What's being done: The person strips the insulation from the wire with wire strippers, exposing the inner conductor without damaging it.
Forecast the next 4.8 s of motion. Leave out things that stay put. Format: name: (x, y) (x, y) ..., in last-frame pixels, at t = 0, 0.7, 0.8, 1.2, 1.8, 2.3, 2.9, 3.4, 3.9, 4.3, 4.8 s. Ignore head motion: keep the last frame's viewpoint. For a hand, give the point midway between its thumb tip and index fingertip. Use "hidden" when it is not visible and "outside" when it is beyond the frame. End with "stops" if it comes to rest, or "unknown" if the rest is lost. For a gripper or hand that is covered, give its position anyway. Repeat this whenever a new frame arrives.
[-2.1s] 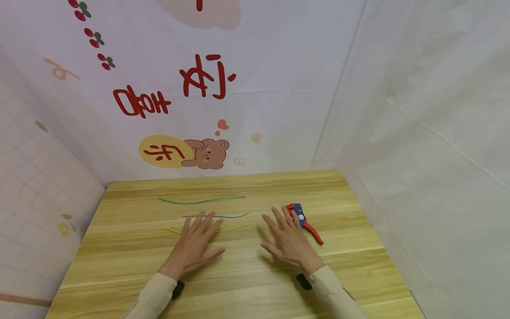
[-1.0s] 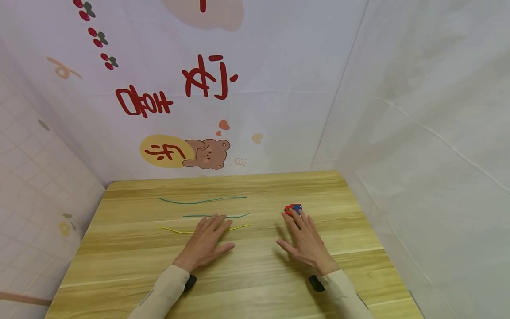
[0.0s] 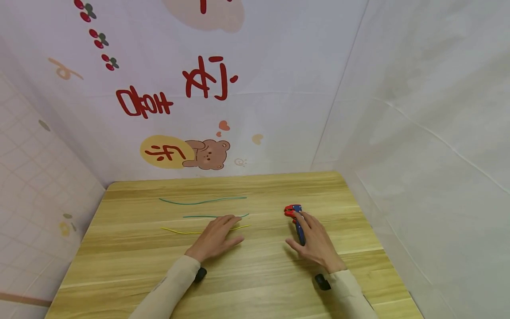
right hand: (291, 228) (299, 228) (300, 228) (301, 229) (302, 229) (302, 230) (301, 231) stops

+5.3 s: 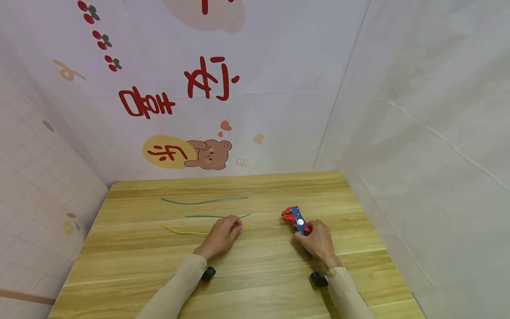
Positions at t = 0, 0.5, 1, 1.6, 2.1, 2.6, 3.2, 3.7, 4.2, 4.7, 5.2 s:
red and blue wire stripper: (300, 225) (297, 226) (292, 226) (282, 228) (275, 228) (269, 228) (265, 230) (262, 233) (260, 234) stops
yellow wire: (205, 234) (203, 236) (199, 237) (193, 243) (190, 245) (187, 246) (185, 245) (184, 244) stops
left hand: (241, 230) (240, 231) (237, 232) (233, 231) (228, 231) stops
right hand: (302, 234) (297, 236) (286, 233) (273, 235) (268, 234) (263, 233) (258, 234) (255, 238) (252, 239) (251, 240) (249, 246)

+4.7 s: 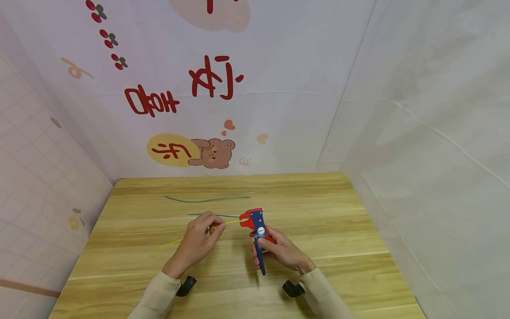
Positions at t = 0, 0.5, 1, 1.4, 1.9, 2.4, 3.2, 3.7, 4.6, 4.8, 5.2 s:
right hand: (253, 239) (251, 246) stops

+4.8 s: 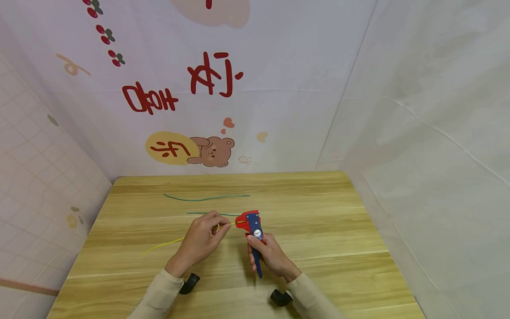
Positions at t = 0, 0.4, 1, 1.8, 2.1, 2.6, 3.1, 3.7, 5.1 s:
red and blue wire stripper: (257, 236) (257, 236) (259, 233) (260, 233) (259, 234) (259, 235) (259, 235) (260, 235) (269, 232)
right hand: (247, 247) (247, 247) (249, 244) (250, 245) (249, 245) (249, 245) (249, 245) (250, 245) (259, 242)

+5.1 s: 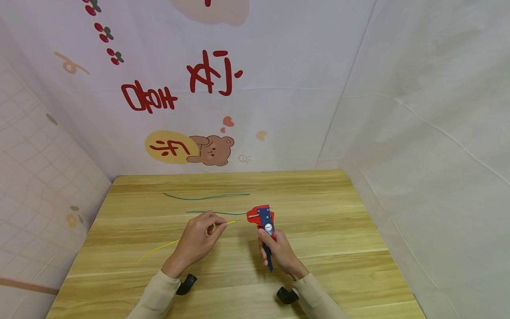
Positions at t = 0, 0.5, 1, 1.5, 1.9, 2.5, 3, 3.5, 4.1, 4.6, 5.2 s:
red and blue wire stripper: (269, 230) (272, 231) (274, 232) (278, 231) (280, 231) (284, 231) (286, 230) (289, 229) stops
left hand: (226, 229) (224, 231) (222, 232) (219, 233) (219, 234) (219, 234) (221, 238) (221, 240) stops
right hand: (258, 241) (262, 241) (264, 242) (268, 241) (270, 242) (273, 239) (275, 237) stops

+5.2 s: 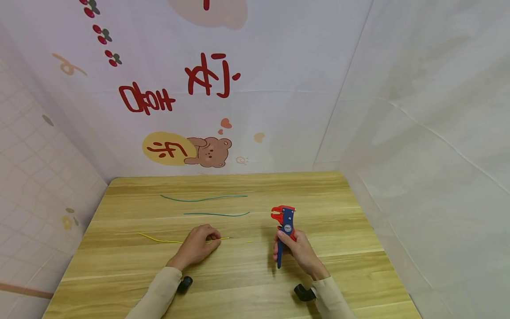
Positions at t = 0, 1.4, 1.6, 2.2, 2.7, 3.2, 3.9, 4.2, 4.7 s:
left hand: (220, 243) (223, 218) (224, 217) (224, 219) stops

